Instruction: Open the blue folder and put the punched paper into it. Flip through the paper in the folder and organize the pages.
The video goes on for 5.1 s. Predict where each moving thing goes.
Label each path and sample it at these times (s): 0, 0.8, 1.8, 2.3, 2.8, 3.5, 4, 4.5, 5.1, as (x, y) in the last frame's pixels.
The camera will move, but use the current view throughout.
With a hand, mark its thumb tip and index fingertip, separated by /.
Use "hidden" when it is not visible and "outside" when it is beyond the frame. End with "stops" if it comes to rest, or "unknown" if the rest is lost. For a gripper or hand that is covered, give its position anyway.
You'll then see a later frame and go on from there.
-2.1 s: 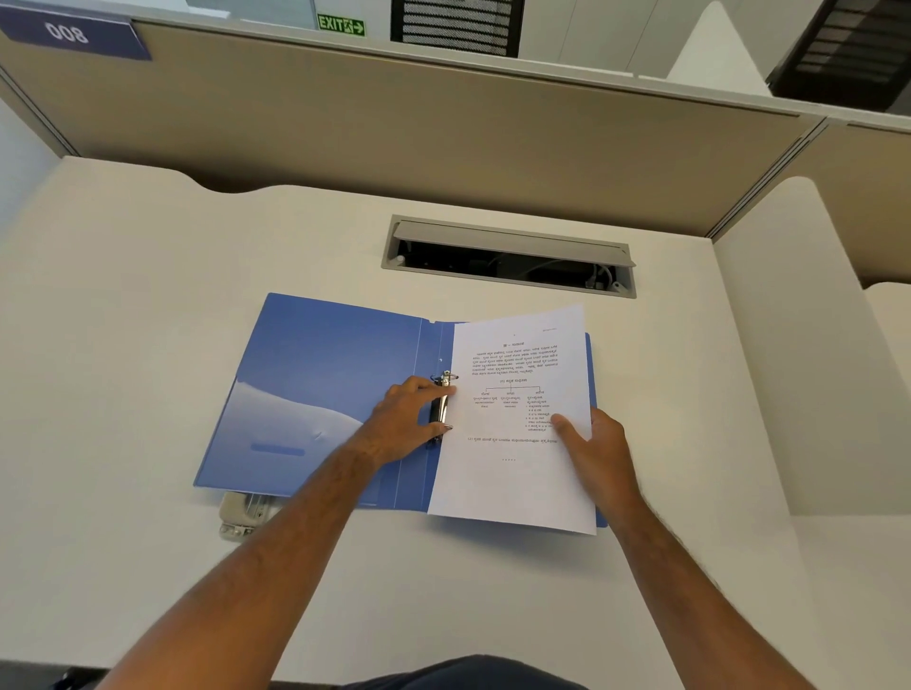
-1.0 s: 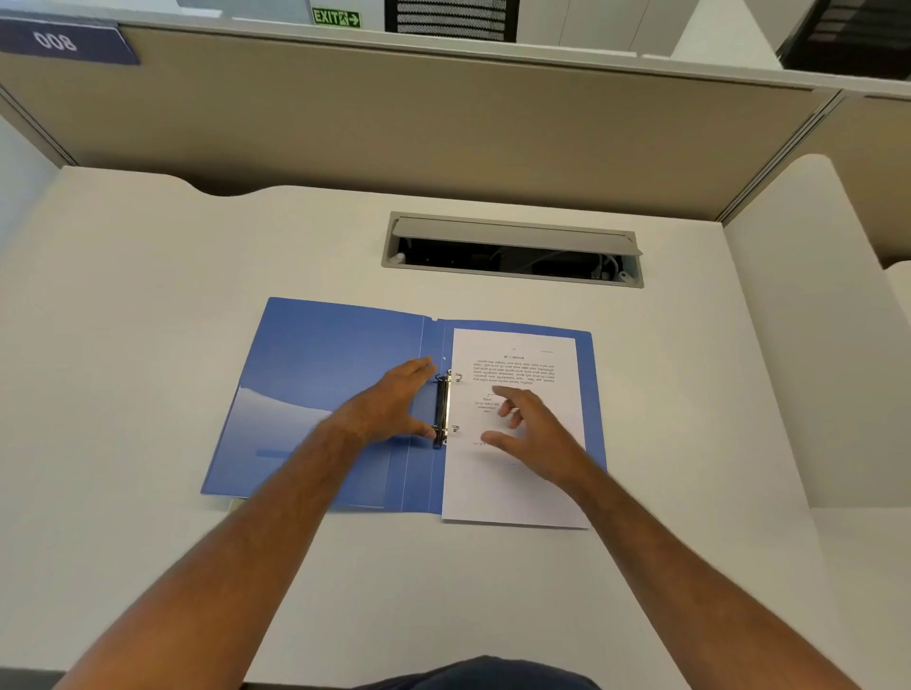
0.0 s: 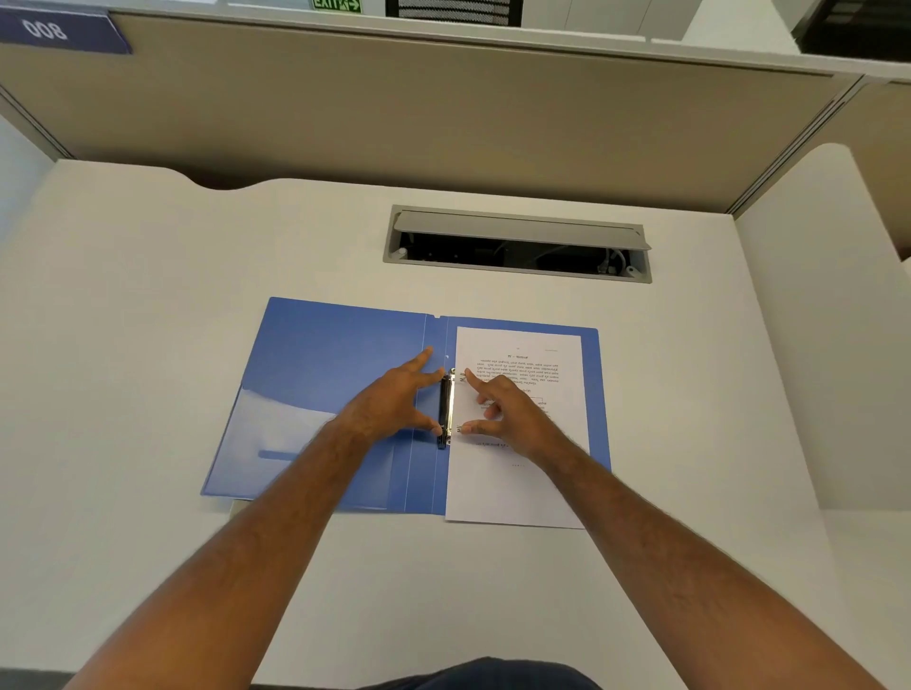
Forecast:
blue ring binder folder: (420, 413) (421, 411) (420, 415) (420, 418) (450, 432) (468, 438) stops
stack of punched printed paper: (520, 421) (520, 421) (520, 421) (520, 421) (520, 421) (520, 421) (569, 451) (576, 460) (578, 456)
left hand: (441, 429)/(441, 364) (446, 429)/(448, 364) (325, 390)/(298, 355) (263, 389)/(242, 386) (303, 408)/(282, 402) (327, 417)/(301, 405) stops
right hand: (463, 426)/(470, 370) (461, 425)/(468, 369) (458, 457)/(481, 400) (478, 480)/(504, 427) (560, 507)/(605, 477) (593, 511)/(652, 491) (587, 511)/(634, 478) (634, 493)/(673, 477) (650, 493)/(658, 489)

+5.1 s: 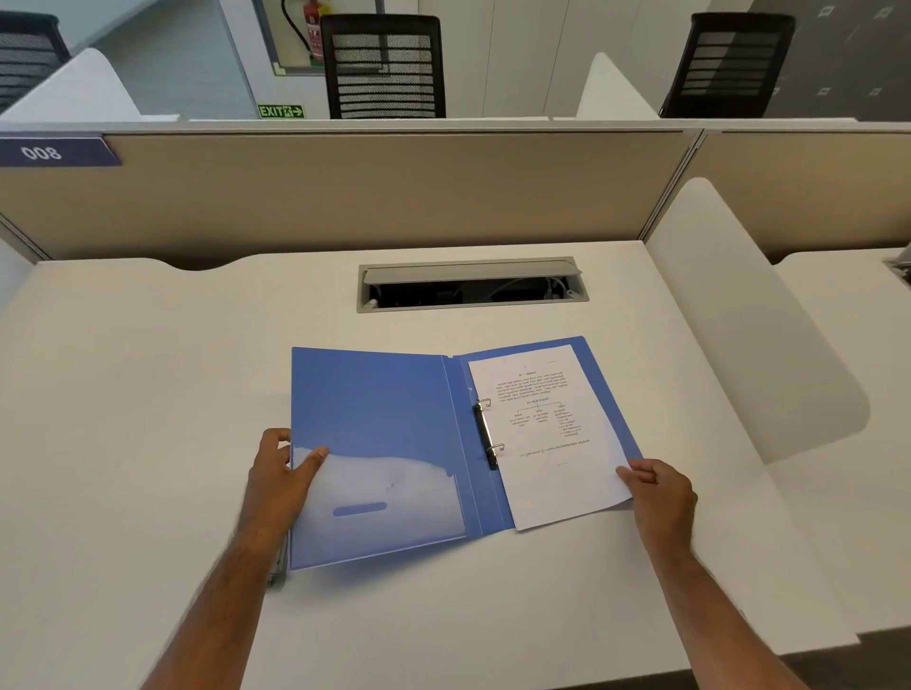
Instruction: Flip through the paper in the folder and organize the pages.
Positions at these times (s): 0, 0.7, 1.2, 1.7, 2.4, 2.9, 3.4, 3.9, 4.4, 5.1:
stack of punched printed paper: (549, 431) (550, 430) (550, 436) (552, 435) (555, 424) (557, 414) (574, 409) (587, 406) (579, 410) (514, 432)
left hand: (325, 446)/(300, 440) (326, 446)/(301, 439) (325, 447)/(301, 441) (322, 446)/(298, 438) (380, 453)/(369, 439) (515, 417)/(516, 423) (535, 428)/(534, 427) (545, 425)/(545, 425) (467, 421)/(473, 435) (357, 468)/(355, 487)
right hand: (622, 472)/(628, 468) (621, 475)/(634, 469) (615, 481)/(628, 477) (627, 472)/(622, 476) (593, 454)/(589, 450) (527, 457)/(533, 429) (535, 454)/(540, 437) (552, 448)/(560, 430) (597, 441)/(604, 428) (608, 464)/(610, 467)

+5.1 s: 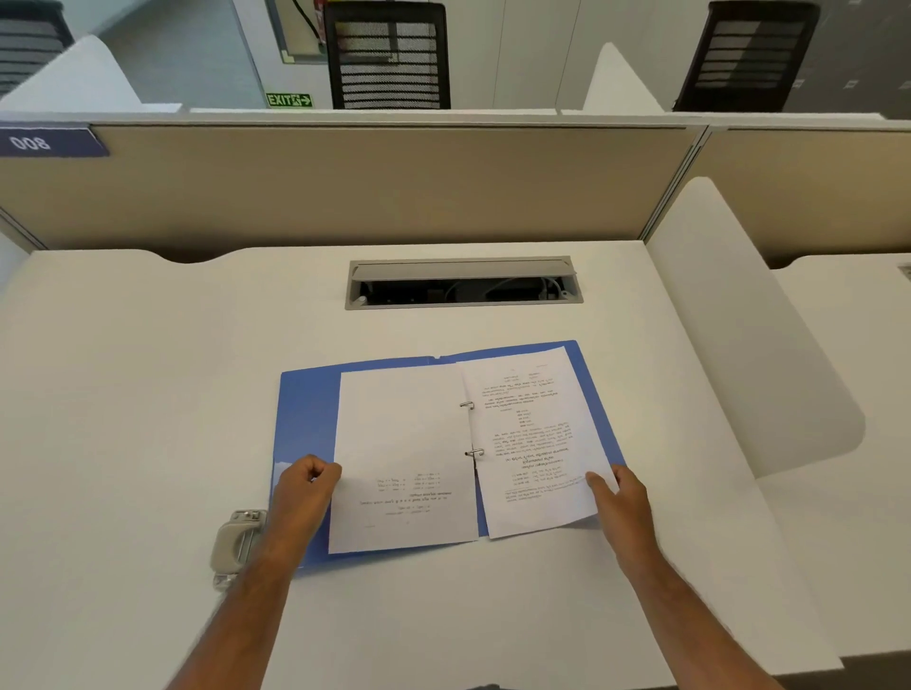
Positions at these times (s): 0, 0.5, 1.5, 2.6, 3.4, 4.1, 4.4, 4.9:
left hand: (332, 469)/(330, 487) (362, 479)/(352, 482) (400, 423)/(406, 431) (482, 511)/(485, 479) (492, 522)/(493, 473) (495, 528)/(495, 474) (495, 523)/(494, 471) (497, 455)/(490, 450)
right hand: (590, 473)/(592, 475) (562, 454)/(567, 469) (431, 484)/(442, 474) (573, 478)/(603, 462) (560, 467)/(585, 456) (516, 462)/(553, 439) (584, 445)/(592, 439) (542, 433)/(550, 425)

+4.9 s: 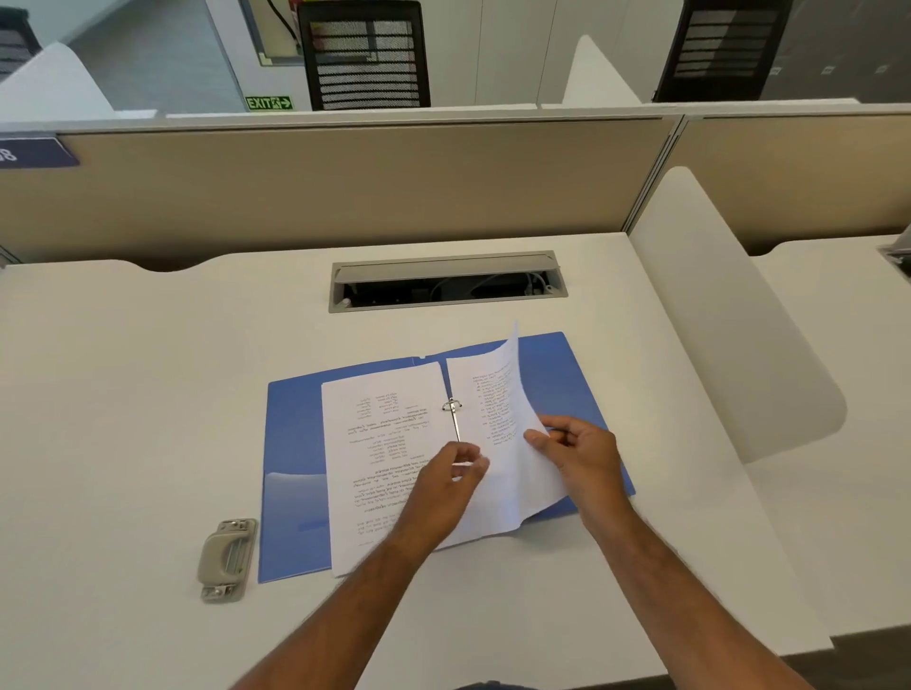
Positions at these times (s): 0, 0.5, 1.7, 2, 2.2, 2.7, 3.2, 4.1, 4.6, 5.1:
stack of punched printed paper: (460, 444) (437, 446) (459, 448) (459, 450) (457, 449) (407, 451) (402, 459) stops
left hand: (483, 454)/(477, 449) (472, 422)/(476, 422) (321, 456)/(330, 469) (322, 477)/(327, 495) (330, 481)/(329, 481) (365, 431)/(376, 441) (355, 425)/(366, 438) (352, 465)/(333, 456) (365, 479)/(327, 461) (397, 479)/(339, 459)
right hand: (528, 430)/(536, 421) (474, 442)/(493, 437) (578, 426)/(581, 441) (580, 429)/(584, 443) (561, 421)/(565, 435) (442, 431)/(455, 443) (388, 469)/(401, 472) (489, 462)/(487, 453) (471, 483)/(474, 467) (473, 484)/(476, 471)

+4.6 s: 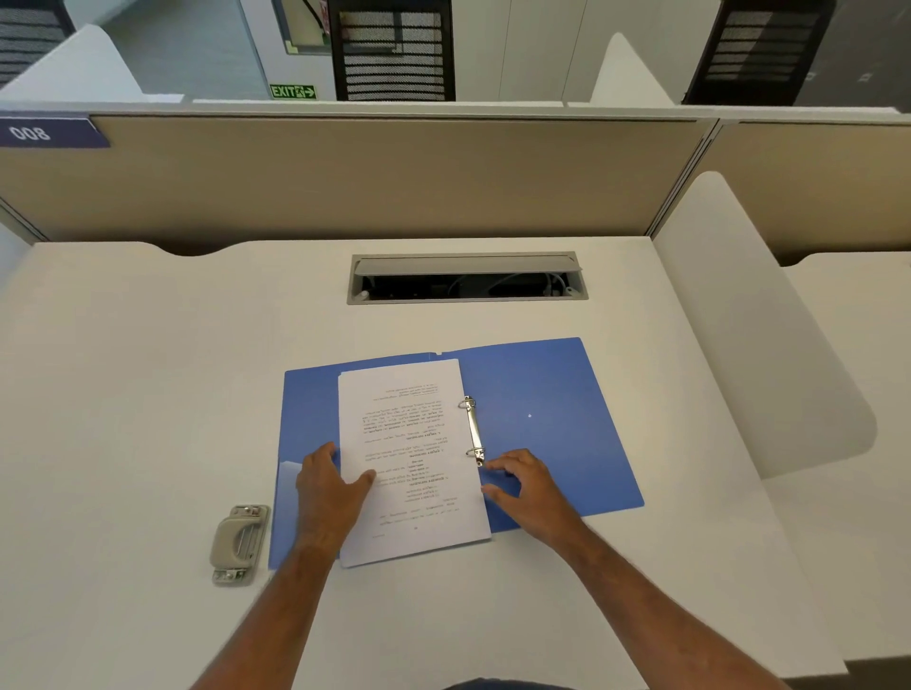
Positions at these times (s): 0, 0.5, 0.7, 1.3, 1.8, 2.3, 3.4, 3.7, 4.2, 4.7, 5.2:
stack of punched printed paper: (410, 458) (412, 456) (416, 456) (416, 453) (473, 421) (512, 435) (537, 440) stops
left hand: (378, 472)/(340, 452) (409, 474)/(353, 451) (409, 474)/(356, 447) (394, 444)/(382, 431) (484, 413)/(472, 396) (521, 420)/(513, 404) (480, 463)/(452, 400) (485, 485)/(458, 395) (487, 468)/(464, 388) (502, 464)/(473, 391) (496, 462)/(472, 395)
right hand: (483, 483)/(487, 467) (485, 484)/(488, 471) (490, 486)/(491, 465) (543, 474)/(560, 443) (539, 477)/(558, 444) (545, 485)/(560, 440) (574, 430)/(564, 419) (510, 451)/(516, 414) (517, 459)/(526, 422) (513, 460)/(523, 422) (506, 501)/(491, 453)

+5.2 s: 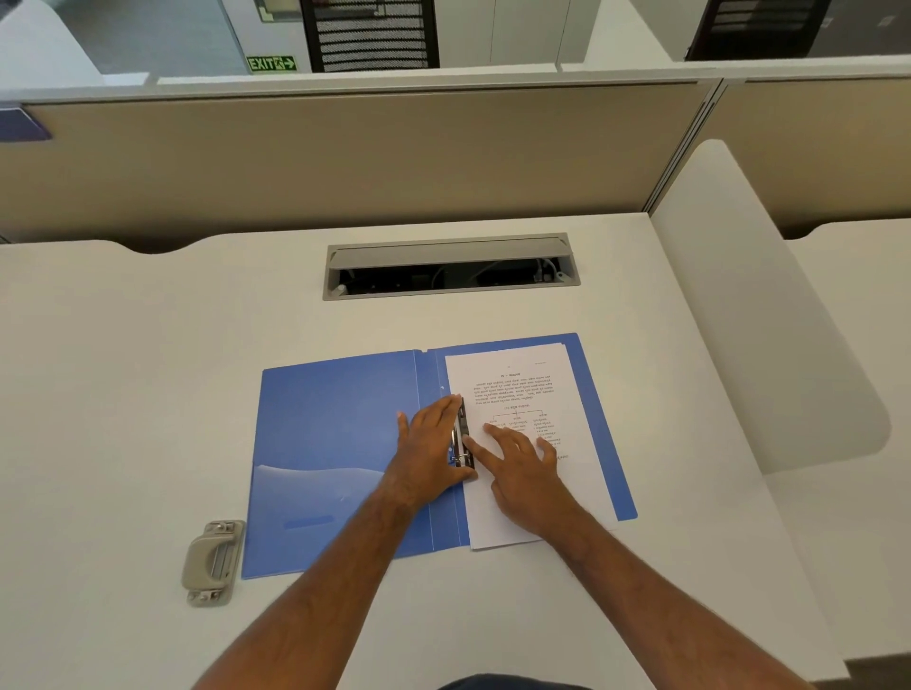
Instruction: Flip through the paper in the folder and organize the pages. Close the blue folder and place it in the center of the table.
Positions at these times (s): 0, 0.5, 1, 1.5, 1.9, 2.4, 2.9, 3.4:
blue ring binder folder: (428, 448) (428, 448) (428, 448) (427, 446) (419, 452) (432, 483) (470, 454) (462, 454)
left hand: (481, 466)/(455, 396) (480, 457)/(457, 395) (435, 450)/(403, 404) (286, 445)/(257, 442) (249, 410)/(214, 399) (306, 376)/(323, 368) (435, 470)/(434, 433) (401, 445)/(388, 402)
right hand: (494, 504)/(477, 455) (484, 482)/(472, 435) (501, 475)/(499, 433) (567, 471)/(598, 430) (559, 471)/(592, 432) (539, 481)/(558, 447) (587, 445)/(566, 445) (522, 457)/(549, 409)

